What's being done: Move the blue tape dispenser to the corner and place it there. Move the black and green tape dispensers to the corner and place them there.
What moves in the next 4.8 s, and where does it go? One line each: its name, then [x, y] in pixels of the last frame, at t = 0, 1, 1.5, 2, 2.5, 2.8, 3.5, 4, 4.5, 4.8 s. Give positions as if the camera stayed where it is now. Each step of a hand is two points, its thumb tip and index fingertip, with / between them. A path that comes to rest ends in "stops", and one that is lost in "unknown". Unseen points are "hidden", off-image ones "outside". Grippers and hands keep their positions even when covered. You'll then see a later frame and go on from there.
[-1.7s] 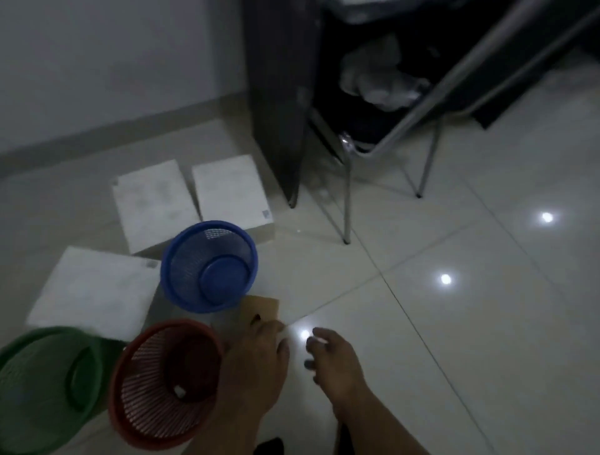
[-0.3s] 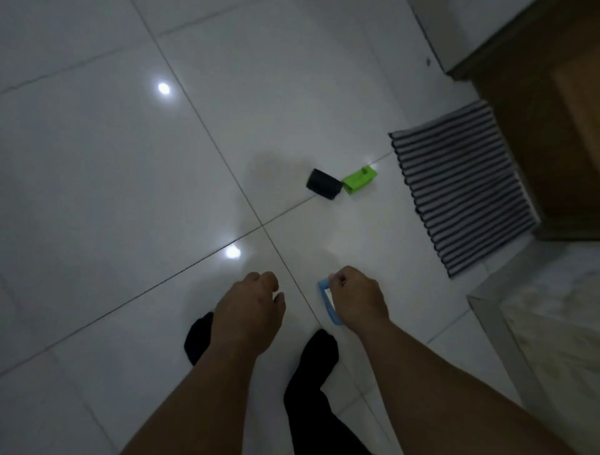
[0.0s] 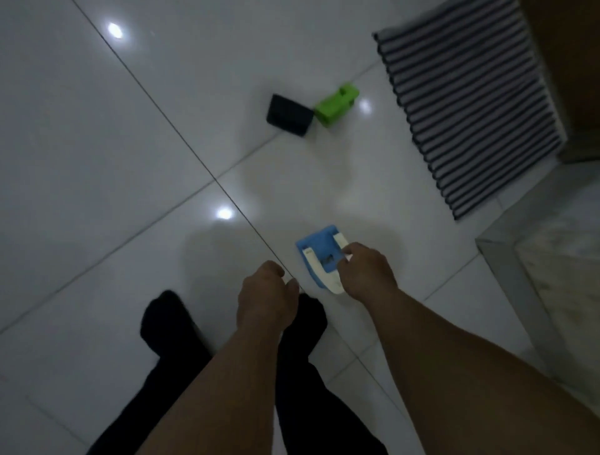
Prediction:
blue and cream tape dispenser: [324, 258] outside outside outside outside outside outside stops
left hand: [295, 278]/[282, 273] outside outside outside outside outside outside outside [215, 165]/[209, 168] [267, 119]/[259, 117]
right hand: [340, 255]/[343, 251] outside outside outside outside outside outside outside/[11, 227] [280, 115]/[293, 135] [323, 102]/[328, 116]

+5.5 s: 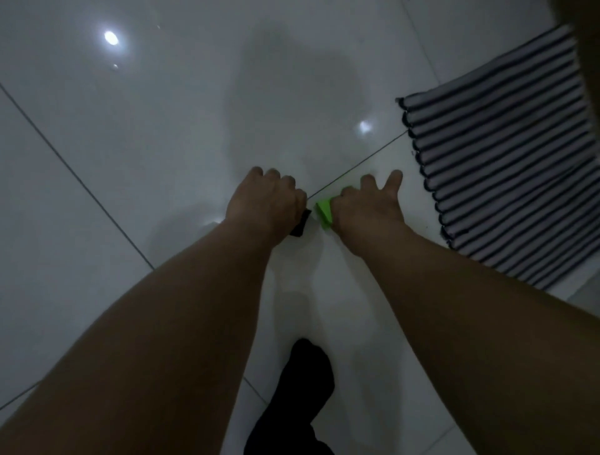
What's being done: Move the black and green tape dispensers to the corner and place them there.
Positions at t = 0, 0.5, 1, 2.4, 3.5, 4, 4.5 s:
black tape dispenser: [301, 222] [115, 214] outside outside outside outside outside
green tape dispenser: [324, 212] [203, 215] hidden outside outside outside outside
left hand: [297, 202]/[293, 191] [40, 223]/[42, 223] unknown
right hand: [356, 233]/[339, 206] [207, 232]/[223, 201] unknown

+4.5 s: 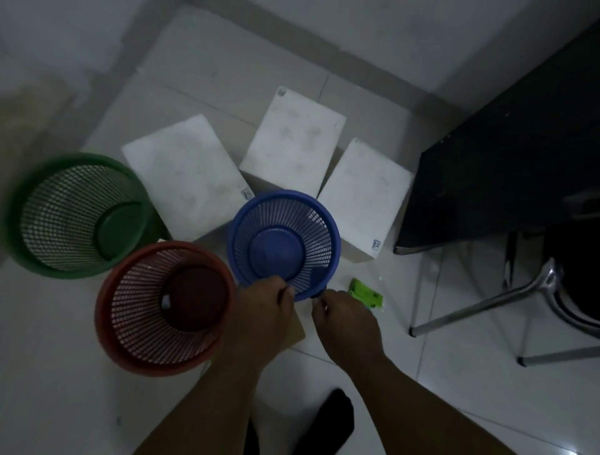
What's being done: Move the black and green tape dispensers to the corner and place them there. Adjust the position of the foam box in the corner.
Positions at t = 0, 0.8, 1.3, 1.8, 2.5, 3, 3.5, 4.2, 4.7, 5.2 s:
white foam box: [366, 197] [366, 197] [366, 197] [366, 197] [363, 196] [377, 176] [384, 171] [403, 136] [412, 117] [412, 118]
left hand: [287, 286]/[282, 304] [274, 230]/[264, 247] [315, 189]/[310, 200] [359, 184]/[358, 157] [348, 208]/[346, 170] [371, 200]/[370, 162] [362, 205]/[373, 166] [376, 160]/[390, 139] [388, 140]/[400, 122] [345, 140]/[343, 133]
right hand: [316, 298]/[319, 310] [341, 261]/[342, 272] [353, 227]/[360, 223] [370, 199]/[383, 191] [359, 215]/[393, 204] [385, 183]/[414, 175] [382, 188]/[407, 173] [387, 175]/[396, 149] [402, 155]/[405, 130] [384, 142]/[388, 140]

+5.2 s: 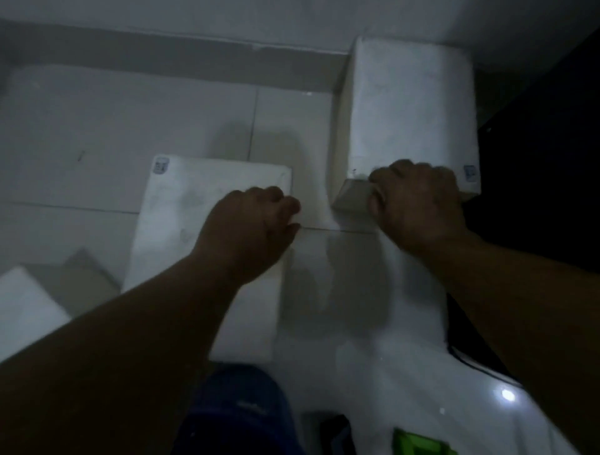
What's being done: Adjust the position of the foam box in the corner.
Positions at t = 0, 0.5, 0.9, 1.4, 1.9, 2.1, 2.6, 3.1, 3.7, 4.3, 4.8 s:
white foam box: [192, 230] [236, 237] [245, 201] [294, 122] [297, 101] [317, 94] stops
white foam box: [37, 305] [37, 305] [37, 305] [37, 305] [37, 305] [37, 305] [37, 305] [128, 350] [72, 288] [89, 98] [364, 86]
left hand: [296, 224]/[291, 206] [175, 362]/[167, 263] [170, 291]/[182, 235] [251, 187]/[261, 152] [245, 163]/[264, 127] [257, 172]/[257, 149] [8, 350]/outside [40, 406]/outside outside unknown
right hand: [376, 194]/[382, 182] [242, 367]/[225, 288] [278, 321]/[264, 272] [332, 192]/[310, 156] [337, 175]/[308, 135] [324, 173]/[315, 148] [37, 354]/[73, 289] [79, 379]/[104, 312] outside/[20, 256] unknown

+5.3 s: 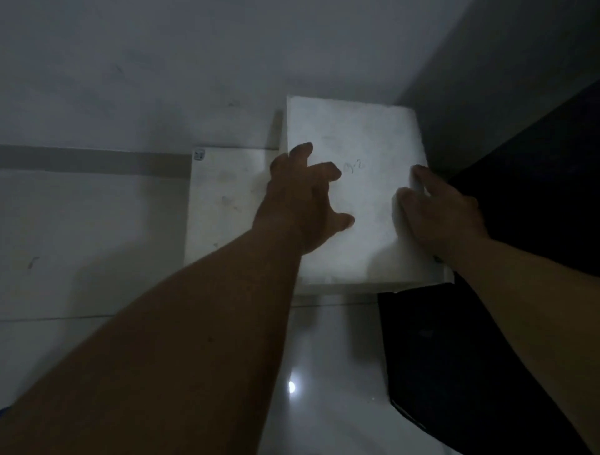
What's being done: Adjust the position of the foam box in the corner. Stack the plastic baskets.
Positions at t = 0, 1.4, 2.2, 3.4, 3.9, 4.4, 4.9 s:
white foam box: [364, 192] [380, 182] [330, 138] stops
blue plastic basket: outside outside outside [17, 306] [104, 183] [61, 177] outside
left hand: [355, 217]/[336, 166] [350, 257]/[366, 201] outside outside [40, 234]/[39, 223] [37, 229]/[27, 206] outside
right hand: [407, 188]/[415, 175] [361, 254]/[372, 209] outside [105, 312]/[98, 298] [183, 186]/[181, 185] [133, 183]/[152, 167] outside

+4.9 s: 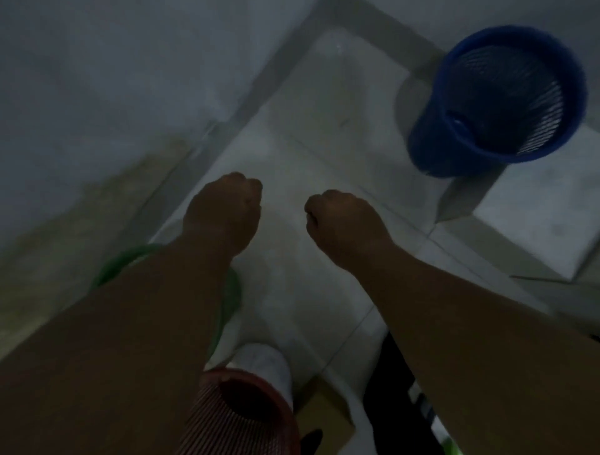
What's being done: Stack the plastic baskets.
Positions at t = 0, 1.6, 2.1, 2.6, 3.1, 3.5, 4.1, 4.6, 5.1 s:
green plastic basket: [150, 272] [294, 54] outside [567, 57] [504, 93] [518, 129] stops
red plastic basket: [242, 417] [242, 417] [242, 417] [242, 417] [242, 417] [242, 417] [242, 417] [230, 436] [265, 374]
left hand: [254, 197]/[250, 198] [185, 67]/[200, 64] outside [491, 58]/[507, 24] [441, 101]/[457, 73] [387, 181]/[379, 157] [207, 386]/[214, 349] [182, 423]/[205, 360] [209, 335]/[236, 275]
right hand: [314, 212]/[314, 212] [428, 63]/[422, 45] outside outside [578, 121]/[584, 106] [487, 185]/[492, 198] [255, 394]/[269, 374] [253, 444]/[257, 390] [319, 369]/[319, 321]

